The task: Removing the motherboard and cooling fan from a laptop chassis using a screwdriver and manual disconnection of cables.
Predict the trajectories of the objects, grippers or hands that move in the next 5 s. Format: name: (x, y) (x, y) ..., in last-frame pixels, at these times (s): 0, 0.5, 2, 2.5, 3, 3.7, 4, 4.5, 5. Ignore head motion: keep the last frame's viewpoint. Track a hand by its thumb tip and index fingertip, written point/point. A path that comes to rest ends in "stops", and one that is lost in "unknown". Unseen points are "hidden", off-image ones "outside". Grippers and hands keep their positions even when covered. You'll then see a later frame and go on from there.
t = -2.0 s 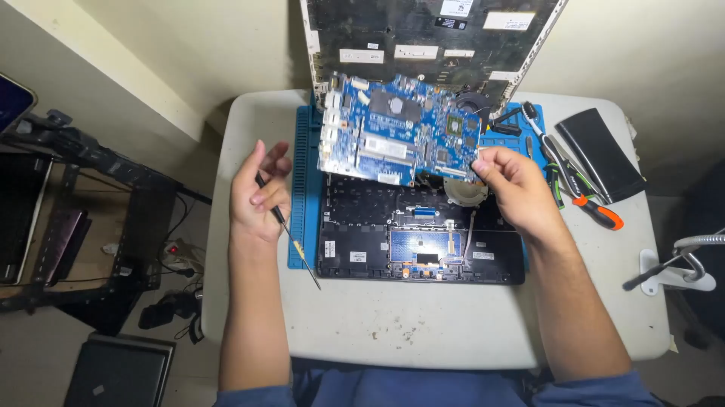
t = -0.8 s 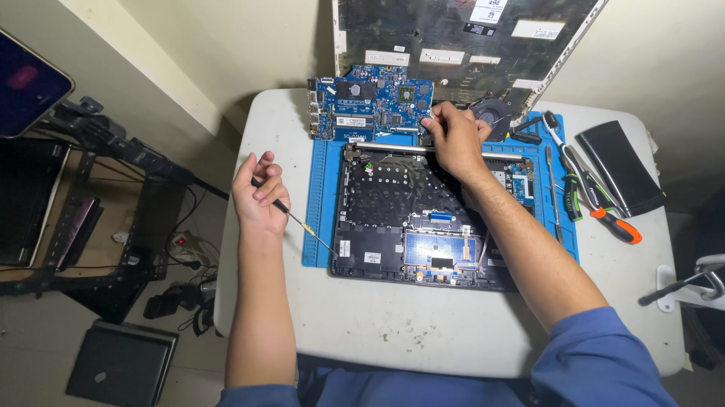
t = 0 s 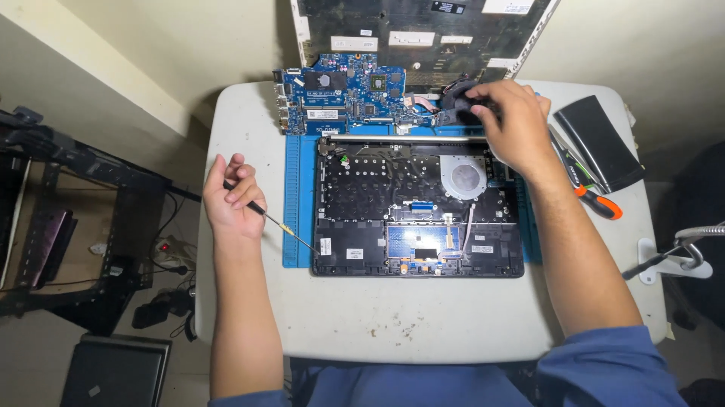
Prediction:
thin black-handled screwdriver: (270, 218) (299, 210) (539, 130) (533, 127) (532, 133) hidden hidden hidden hidden
left hand: (220, 156)/(240, 157) (239, 155)/(258, 160) (561, 47)/(536, 94) (549, 52)/(529, 96) (562, 59)/(535, 103) (559, 90)/(550, 103) (556, 104)/(538, 111) (562, 106)/(538, 113) (553, 106)/(548, 116)
right hand: (474, 110)/(471, 97) (531, 164)/(534, 153) (513, 188)/(521, 177) (518, 186)/(512, 151) (517, 186)/(506, 155) (517, 187)/(514, 158) stops

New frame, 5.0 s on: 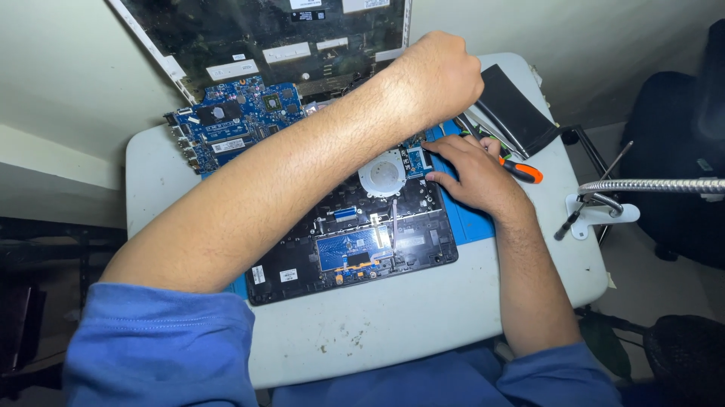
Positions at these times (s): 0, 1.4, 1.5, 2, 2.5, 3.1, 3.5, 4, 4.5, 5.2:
thin black-handled screwdriver: hidden hidden hidden hidden hidden (402, 120) (312, 171) (319, 186) (312, 176) (326, 187)
left hand: (437, 87)/(436, 98) (431, 87)/(430, 89) (429, 89)/(429, 89) (433, 86)/(437, 85) (430, 90)/(440, 83) (411, 100)/(379, 98) (284, 167)/(285, 180) (292, 177)/(296, 197) (297, 181)/(297, 184) (322, 190)/(317, 185)
right hand: (428, 174)/(422, 147) (428, 172)/(423, 147) (429, 172)/(423, 147) (429, 172)/(423, 145) (429, 172)/(422, 146) (428, 175)/(425, 144) (405, 159)/(401, 141) (390, 165)/(387, 153) (397, 157)/(397, 156) (376, 175)/(375, 176)

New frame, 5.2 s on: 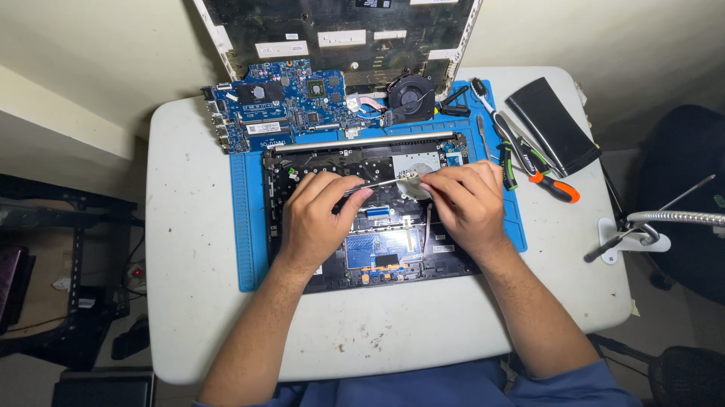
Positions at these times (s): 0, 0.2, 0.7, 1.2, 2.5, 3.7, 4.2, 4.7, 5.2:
thin black-handled screwdriver: (372, 185) (372, 187) (373, 190) (374, 192) (428, 153) hidden hidden hidden hidden
left hand: (368, 188)/(363, 183) (369, 189)/(366, 185) (372, 191)/(367, 186) (376, 194)/(371, 189) (428, 149)/(420, 149) (499, 125)/(484, 147) (502, 146)/(492, 144) (485, 112)/(480, 133) (486, 114)/(481, 124)
right hand: (424, 178)/(423, 179) (423, 179)/(422, 180) (421, 182)/(423, 184) (418, 184)/(417, 186) (462, 177)/(460, 173) (462, 180)/(457, 174) (469, 178)/(469, 174) (461, 179)/(454, 169) (459, 180)/(457, 172)

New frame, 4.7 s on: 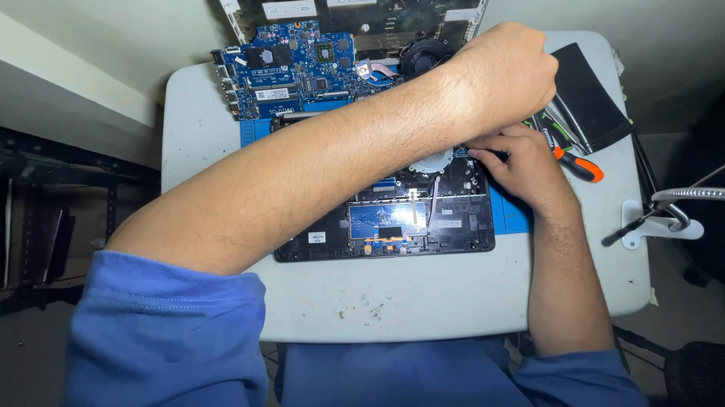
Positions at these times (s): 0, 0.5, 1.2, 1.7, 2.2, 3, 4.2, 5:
left hand: (502, 77)/(495, 101) (504, 80)/(498, 92) (525, 77)/(503, 100) (516, 82)/(495, 99) (508, 87)/(494, 105) (504, 81)/(504, 101) (344, 159)/(343, 174) (353, 166)/(346, 170)
right hand: (474, 151)/(467, 141) (471, 152)/(470, 144) (477, 155)/(470, 146) (476, 152)/(467, 143) (474, 153)/(470, 145) (474, 156)/(473, 153) (434, 150)/(444, 125) (459, 136)/(465, 133)

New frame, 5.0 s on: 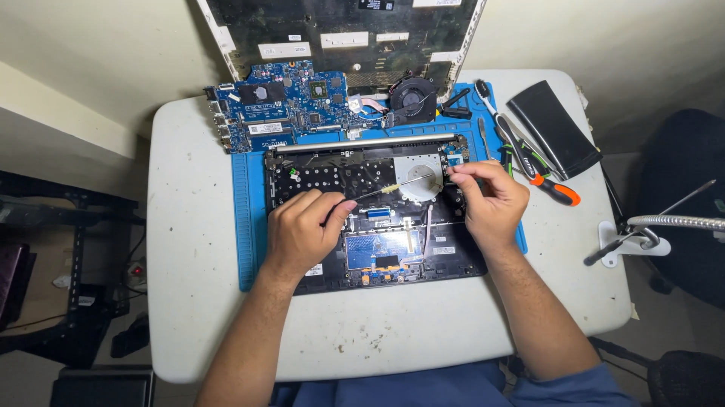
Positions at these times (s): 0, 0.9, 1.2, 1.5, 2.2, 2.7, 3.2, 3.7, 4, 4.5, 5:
thin black-handled screwdriver: (365, 196) (370, 205) (370, 206) (371, 207) (332, 169) (332, 170) (330, 171) (207, 205) (217, 236) stops
left hand: (352, 200)/(343, 203) (365, 210)/(357, 202) (367, 211)/(359, 203) (367, 212)/(360, 203) (316, 182)/(306, 197) (317, 182)/(306, 196) (319, 180)/(310, 192) (206, 217)/(208, 215) (222, 248)/(216, 244) (278, 272)/(260, 245) (286, 272)/(264, 276)
right hand: (451, 169)/(457, 166) (410, 197)/(414, 197) (408, 198)/(412, 199) (405, 199)/(410, 193) (447, 192)/(468, 162) (445, 186)/(472, 166) (443, 187)/(470, 170) (440, 189)/(467, 165) (448, 188)/(471, 164) (455, 246)/(479, 216) (471, 242)/(482, 230)

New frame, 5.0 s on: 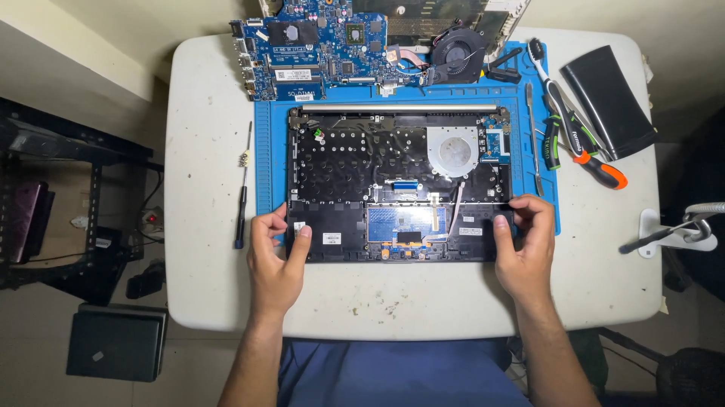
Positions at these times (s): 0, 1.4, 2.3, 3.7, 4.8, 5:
left hand: (305, 229)/(283, 231) (365, 270)/(357, 260) (357, 272)/(352, 259) (384, 252)/(384, 246) (391, 237)/(392, 231) (395, 224)/(394, 218)
right hand: (502, 216)/(516, 204) (501, 264)/(518, 264) (445, 269)/(451, 256) (469, 275)/(452, 259) (380, 264)/(394, 234) (388, 266)/(395, 229)

